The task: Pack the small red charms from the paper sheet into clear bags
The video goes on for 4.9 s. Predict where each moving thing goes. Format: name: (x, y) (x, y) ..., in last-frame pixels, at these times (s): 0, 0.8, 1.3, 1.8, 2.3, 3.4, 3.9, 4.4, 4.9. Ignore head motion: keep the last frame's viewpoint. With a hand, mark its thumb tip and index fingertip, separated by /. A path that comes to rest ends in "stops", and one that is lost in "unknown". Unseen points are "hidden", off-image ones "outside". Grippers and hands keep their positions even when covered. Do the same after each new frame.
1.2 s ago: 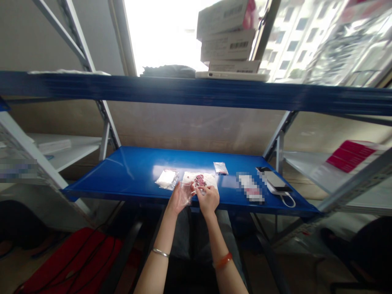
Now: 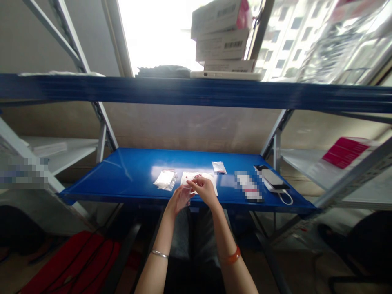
right hand: (189, 181)/(189, 185) (187, 176)/(187, 176) (187, 179)/(187, 180) (191, 178)/(190, 176) (190, 181)/(190, 182) (194, 180)/(195, 181) (194, 184)/(195, 186) (189, 174)/(191, 178) (188, 177)/(189, 181)

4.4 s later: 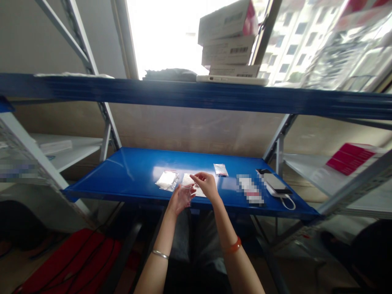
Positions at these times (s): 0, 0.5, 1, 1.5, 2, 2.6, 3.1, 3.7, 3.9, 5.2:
small clear zip bag: (184, 197) (185, 196) (183, 198) (184, 197) (185, 197) (192, 196) (196, 197) (197, 194) stops
left hand: (181, 183)/(191, 185) (181, 183)/(192, 185) (181, 182)/(192, 184) (182, 182)/(193, 184) (182, 183)/(192, 186) (187, 181)/(199, 185) (188, 178)/(203, 182) (194, 180)/(198, 183) (196, 182)/(194, 186) (196, 182)/(194, 185)
right hand: (191, 175)/(193, 179) (190, 178)/(190, 182) (204, 192)/(206, 190) (205, 190)/(204, 190) (200, 181)/(199, 182) (199, 184)/(197, 182) (204, 184)/(202, 181) (207, 184)/(206, 187) stops

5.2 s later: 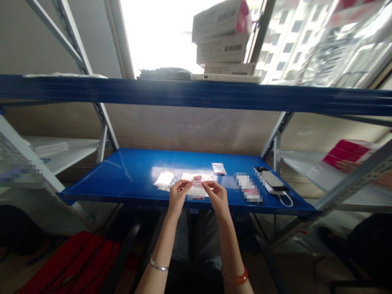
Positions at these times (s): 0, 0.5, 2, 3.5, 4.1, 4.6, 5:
small clear zip bag: (197, 191) (196, 192) (197, 194) (200, 196) (221, 191) (222, 169) (220, 167)
left hand: (194, 182)/(192, 185) (193, 183)/(192, 185) (196, 185)/(199, 183) (195, 184)/(195, 184) (218, 182)/(216, 183) (218, 165)/(216, 161) (217, 172)/(217, 164)
right hand: (203, 184)/(202, 185) (201, 185)/(199, 186) (198, 187)/(198, 188) (204, 189)/(212, 201) (226, 187)/(221, 186) (225, 166)/(223, 165) (222, 167)/(222, 162)

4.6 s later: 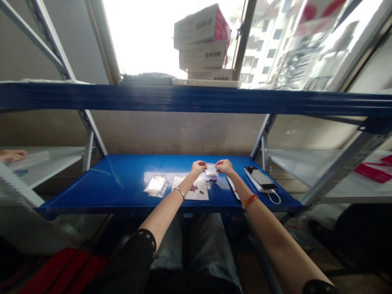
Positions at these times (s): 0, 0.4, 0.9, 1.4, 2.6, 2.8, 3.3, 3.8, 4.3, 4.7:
small clear zip bag: hidden hidden hidden hidden (140, 183) (159, 182) (190, 185) (190, 187) (189, 196) (188, 199)
left hand: (209, 167)/(207, 163) (209, 174)/(209, 166) (184, 173)/(186, 168) (151, 194)/(146, 191) (144, 188)/(145, 187) (160, 184)/(160, 185) (168, 185)/(167, 187) (170, 185)/(169, 184) (191, 196)/(192, 186) (187, 196)/(189, 188)
right hand: (216, 167)/(215, 166) (214, 169)/(214, 163) (208, 174)/(207, 170) (192, 180)/(191, 177) (189, 189)/(187, 187) (188, 187)/(184, 185) (193, 189)/(190, 193) (191, 191)/(188, 196) (189, 192)/(185, 194) (188, 195)/(182, 196)

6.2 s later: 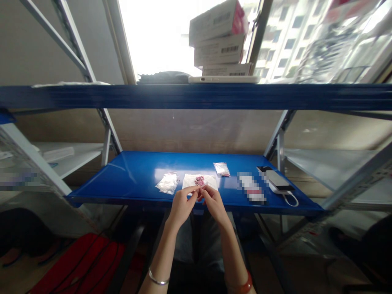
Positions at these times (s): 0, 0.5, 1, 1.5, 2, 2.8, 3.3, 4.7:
small clear zip bag: (199, 194) (196, 193) (197, 192) (197, 191) (195, 188) (196, 187) (196, 195) (190, 189)
left hand: (198, 191)/(202, 186) (195, 189)/(198, 189) (196, 189)/(198, 188) (195, 188)/(198, 189) (192, 186)/(194, 184) (192, 193)/(195, 176) (200, 202)/(200, 186) (190, 182)/(194, 180)
right hand: (200, 190)/(199, 194) (198, 190)/(198, 196) (198, 190)/(198, 196) (198, 190)/(199, 196) (196, 189)/(198, 192) (199, 191)/(200, 182) (202, 194)/(197, 192) (205, 187)/(206, 187)

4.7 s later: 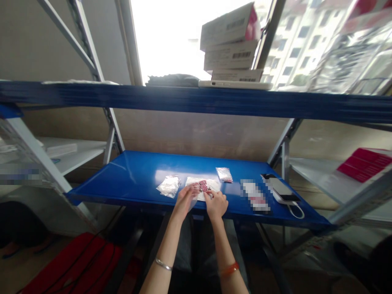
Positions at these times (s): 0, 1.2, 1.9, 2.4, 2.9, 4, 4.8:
small clear zip bag: (192, 194) (193, 185) (191, 189) stops
left hand: (193, 186)/(197, 184) (191, 175)/(202, 179) stops
right hand: (207, 192)/(208, 192) (209, 189)/(209, 189) (207, 186)/(208, 187) (204, 192)/(205, 192) (205, 186)/(206, 187) (198, 188)/(198, 188) (198, 173)/(199, 175)

